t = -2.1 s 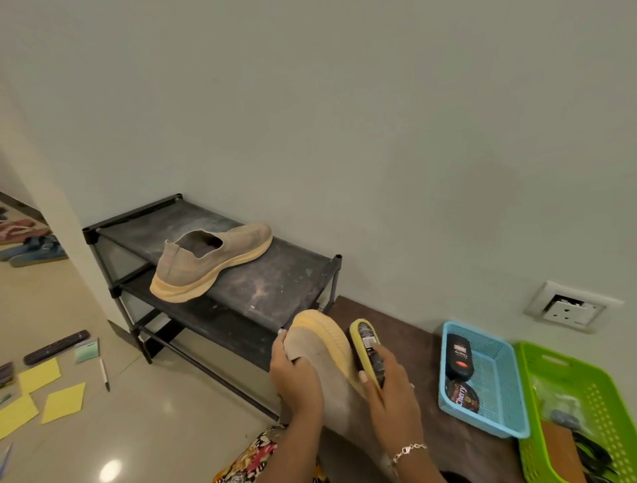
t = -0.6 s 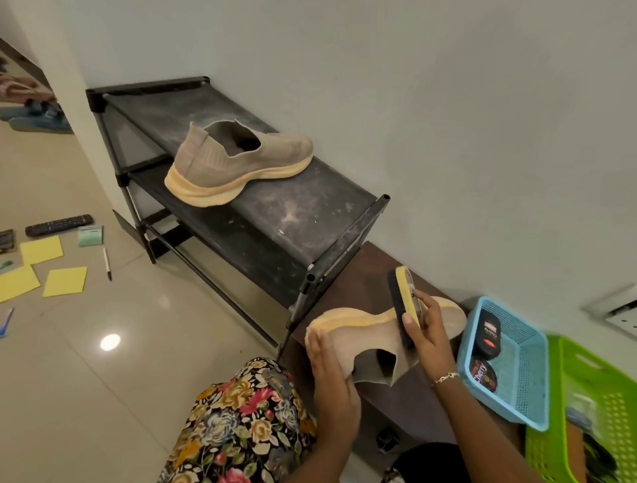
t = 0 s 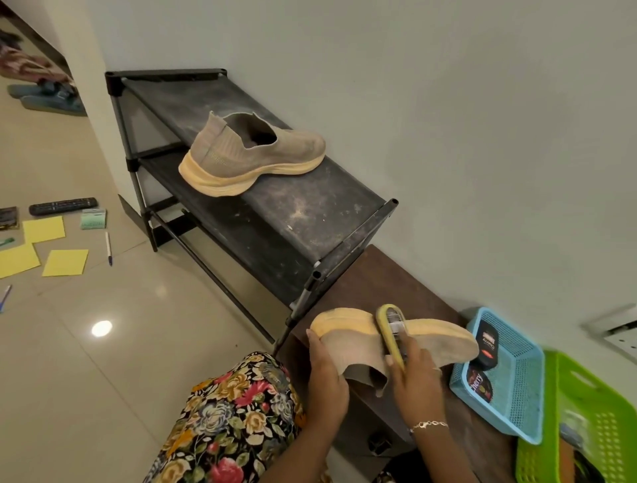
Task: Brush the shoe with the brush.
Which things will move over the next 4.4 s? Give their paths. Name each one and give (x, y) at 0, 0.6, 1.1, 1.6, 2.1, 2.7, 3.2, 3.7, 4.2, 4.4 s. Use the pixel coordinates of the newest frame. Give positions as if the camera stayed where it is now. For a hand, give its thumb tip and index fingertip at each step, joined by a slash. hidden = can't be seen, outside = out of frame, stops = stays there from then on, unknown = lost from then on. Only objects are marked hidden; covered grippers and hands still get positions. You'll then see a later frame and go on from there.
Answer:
beige slip-on shoe: (386, 345) (389, 330) (386, 322) (388, 325) (386, 323) (396, 325) stops
yellow shoe brush with black bristles: (394, 337) (357, 340) (395, 326) (366, 342) (395, 322) (392, 329) (447, 325) (388, 328) (379, 336) (436, 316)
left hand: (332, 368)/(303, 326) (371, 362)/(328, 296) (365, 365)/(327, 294) (364, 364)/(328, 294) (364, 359)/(330, 294) (360, 333)/(356, 292) (355, 336)/(352, 295) (359, 334)/(352, 295) (354, 331)/(347, 306) (346, 346)/(347, 304)
right hand: (389, 351)/(399, 325) (359, 364)/(359, 333) (396, 338)/(403, 316) (363, 359)/(366, 331) (393, 337)/(399, 314) (388, 346)/(396, 319) (438, 340)/(449, 321) (383, 343)/(390, 319) (375, 352)/(379, 325) (436, 332)/(445, 309)

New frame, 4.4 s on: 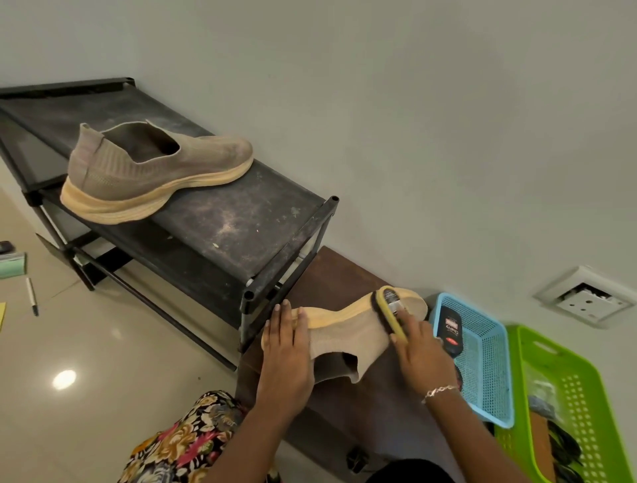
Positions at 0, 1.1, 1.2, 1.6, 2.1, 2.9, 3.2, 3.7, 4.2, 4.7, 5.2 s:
beige slip-on shoe: (348, 332) (351, 331) (351, 330) (347, 328) (340, 332) (348, 342) (348, 347) (353, 345) (356, 345) (368, 347) (370, 350)
yellow shoe brush with black bristles: (392, 314) (429, 307) (418, 311) (425, 302) (364, 354) (348, 326) (366, 325) (394, 317) (399, 315) (413, 314) (436, 318)
left hand: (302, 365)/(297, 318) (302, 371)/(299, 315) (303, 369)/(301, 316) (300, 364)/(298, 313) (316, 361)/(298, 312) (319, 363)/(281, 308) (318, 366)/(283, 306) (318, 364)/(285, 305) (325, 369)/(290, 307) (358, 353)/(351, 301) (356, 359)/(353, 306)
right hand: (394, 331)/(400, 304) (423, 314)/(434, 300) (406, 322)/(420, 305) (424, 312)/(434, 296) (366, 363)/(364, 338) (343, 341)/(354, 310) (364, 340)/(372, 310) (398, 333)/(402, 305) (401, 331)/(407, 306) (414, 332)/(419, 305) (436, 328)/(441, 309)

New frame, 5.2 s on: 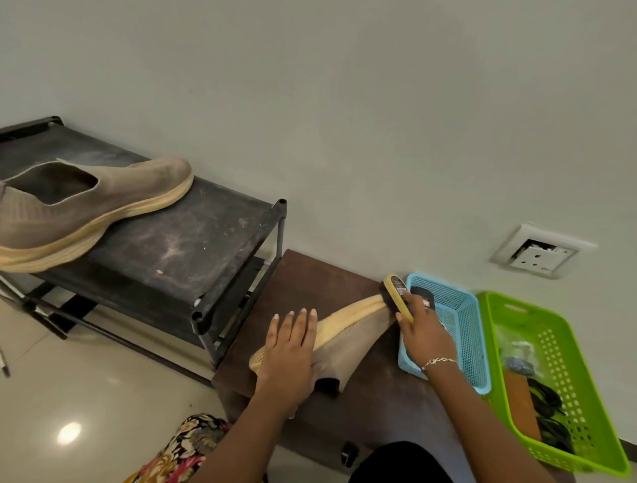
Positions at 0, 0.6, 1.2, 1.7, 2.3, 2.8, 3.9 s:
beige slip-on shoe: (336, 345) (338, 343) (343, 333) (316, 371) (300, 378) (296, 372) (269, 363)
yellow shoe brush with black bristles: (398, 300) (428, 349) (430, 354) (357, 306) (338, 314) (321, 305) (325, 347)
left hand: (325, 356)/(313, 304) (380, 321)/(369, 281) (391, 285)/(386, 269) (330, 288)/(343, 278) (314, 296)/(322, 276) (297, 290)/(301, 262) (271, 279)/(269, 244)
right hand: (398, 310)/(402, 290) (418, 350)/(433, 345) (420, 363)/(437, 345) (351, 345)/(353, 282) (324, 361)/(331, 295) (307, 341)/(317, 277) (318, 344)/(323, 317)

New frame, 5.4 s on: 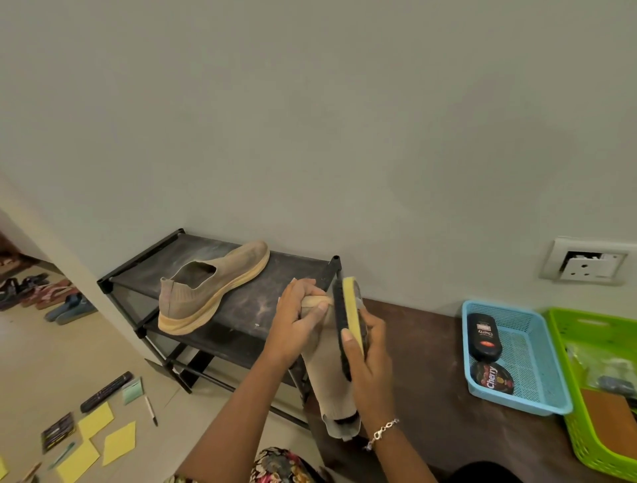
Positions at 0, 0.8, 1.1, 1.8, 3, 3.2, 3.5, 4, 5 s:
beige slip-on shoe: (328, 368) (358, 365) (371, 396) (377, 386) (382, 385) (383, 385) (383, 370) (363, 363) (327, 362)
yellow shoe brush with black bristles: (349, 324) (400, 352) (399, 377) (357, 384) (468, 369) (466, 368) (488, 360) (402, 343) (365, 333)
left hand: (325, 304)/(327, 296) (336, 333)/(333, 320) (330, 403)/(335, 374) (349, 396)/(351, 384) (434, 352)/(414, 322) (432, 346)/(424, 332) (430, 337)/(418, 311) (384, 349)/(358, 309) (322, 337)/(308, 310)
right hand: (346, 328)/(352, 313) (395, 352)/(399, 337) (393, 383)/(397, 362) (356, 403)/(354, 369) (458, 373)/(472, 360) (459, 380)/(470, 361) (478, 366)/(493, 347) (395, 353)/(404, 325) (355, 335)/(355, 322)

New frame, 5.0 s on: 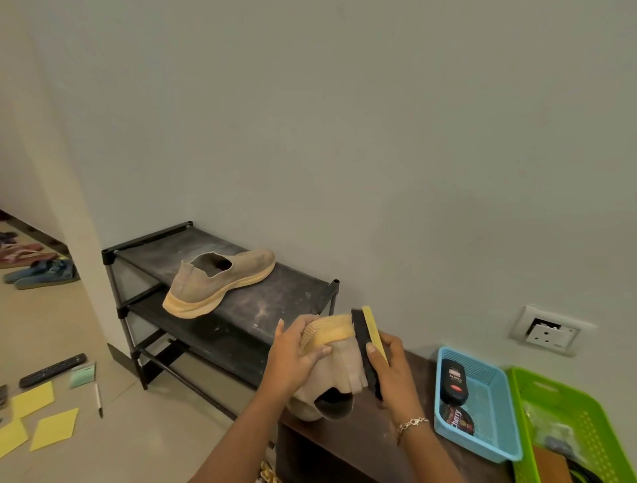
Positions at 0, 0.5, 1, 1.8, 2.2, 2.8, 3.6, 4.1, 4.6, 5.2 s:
beige slip-on shoe: (328, 367) (315, 373) (324, 375) (354, 381) (398, 390) (408, 397) stops
beige slip-on shoe: (217, 280) (217, 280) (217, 280) (217, 280) (217, 280) (217, 280) (217, 280) hidden hidden (243, 302)
yellow shoe brush with black bristles: (369, 346) (359, 369) (401, 408) (432, 421) (458, 423) (462, 429) hidden hidden hidden (337, 382)
left hand: (329, 343)/(320, 317) (308, 352)/(347, 333) (336, 331)/(349, 317) (333, 407)/(327, 403) (376, 419)/(372, 409) (405, 441)/(389, 418) unknown
right hand: (361, 346)/(362, 335) (355, 361)/(350, 357) (403, 403)/(401, 395) (425, 416)/(436, 408) (458, 422)/(466, 418) (460, 436)/(468, 423) unknown

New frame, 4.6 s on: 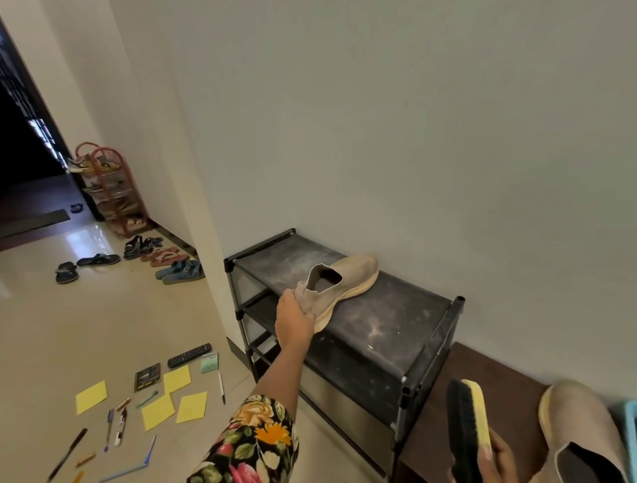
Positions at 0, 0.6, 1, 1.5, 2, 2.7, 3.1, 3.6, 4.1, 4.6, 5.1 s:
beige slip-on shoe: hidden (366, 330) (454, 445) (428, 452) (428, 447) (437, 437) (428, 473) (428, 478) (414, 475) (424, 463) (426, 477)
yellow shoe brush with black bristles: hidden (499, 454) outside outside outside outside (474, 461) (432, 455) (475, 442) (420, 459) (455, 421)

